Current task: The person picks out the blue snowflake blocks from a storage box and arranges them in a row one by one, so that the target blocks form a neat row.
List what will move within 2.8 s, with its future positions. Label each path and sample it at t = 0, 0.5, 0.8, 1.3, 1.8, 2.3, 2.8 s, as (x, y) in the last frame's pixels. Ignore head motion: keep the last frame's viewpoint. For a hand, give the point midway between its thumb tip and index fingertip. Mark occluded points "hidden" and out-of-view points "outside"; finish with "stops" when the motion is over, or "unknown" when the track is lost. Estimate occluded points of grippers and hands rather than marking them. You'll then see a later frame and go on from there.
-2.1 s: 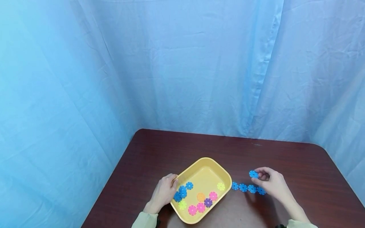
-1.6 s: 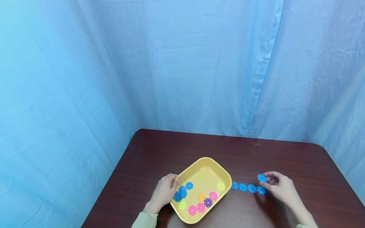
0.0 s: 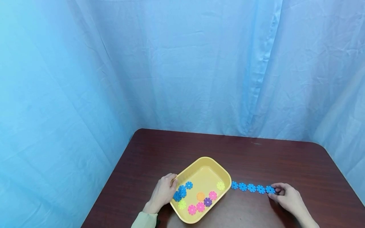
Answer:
right hand: (272, 189) (271, 188) (271, 183) (263, 177) (248, 170) (234, 166) (221, 163)

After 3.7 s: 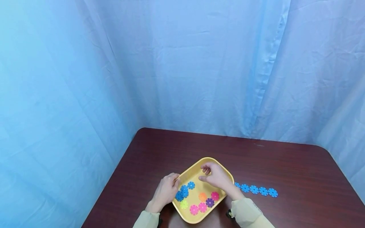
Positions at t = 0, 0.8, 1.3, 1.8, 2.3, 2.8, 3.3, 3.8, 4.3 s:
blue snowflake block: (191, 185) (191, 185) (191, 185) (191, 186) (192, 184) (196, 179) (200, 176) (204, 173) (214, 171)
right hand: (202, 172) (195, 183) (193, 185) (193, 186) (194, 184) (197, 179) (200, 176) (205, 173) (214, 171)

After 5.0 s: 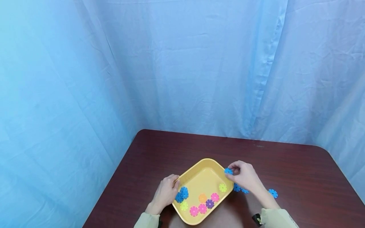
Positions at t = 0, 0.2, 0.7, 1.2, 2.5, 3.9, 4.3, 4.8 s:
blue snowflake block: (229, 171) (233, 172) (244, 174) (254, 176) (282, 184) (283, 193) stops
right hand: (229, 171) (233, 171) (244, 173) (254, 175) (281, 181) (283, 191) stops

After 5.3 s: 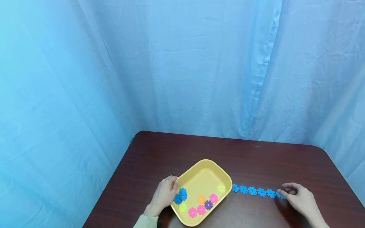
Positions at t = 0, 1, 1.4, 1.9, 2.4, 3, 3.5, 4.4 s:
right hand: (281, 185) (263, 179) (248, 173) (230, 170) (214, 171) (202, 175) (194, 179) (187, 191)

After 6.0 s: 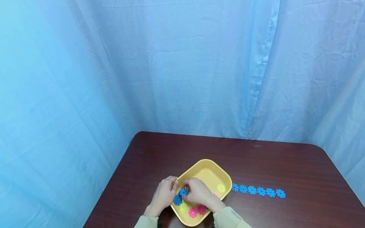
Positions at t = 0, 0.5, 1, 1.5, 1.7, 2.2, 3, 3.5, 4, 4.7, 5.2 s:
blue snowflake block: (183, 193) (190, 187) (197, 180) (205, 175) (209, 173) (217, 170) (235, 172) (249, 174) (262, 177) (281, 184) (288, 189)
right hand: (186, 192) (192, 187) (198, 181) (206, 176) (210, 174) (218, 171) (235, 171) (249, 174) (262, 176) (281, 182) (288, 186)

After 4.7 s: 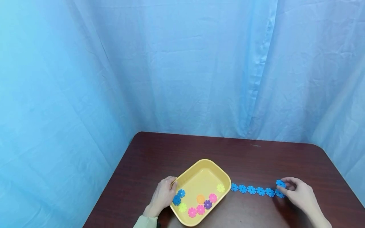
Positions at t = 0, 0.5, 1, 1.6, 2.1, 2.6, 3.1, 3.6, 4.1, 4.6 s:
blue snowflake block: (281, 184) (288, 188) (289, 192) stops
right hand: (281, 182) (288, 186) (289, 191) (290, 193) (288, 188) (278, 179) (258, 171) (239, 163) (224, 166) (209, 170)

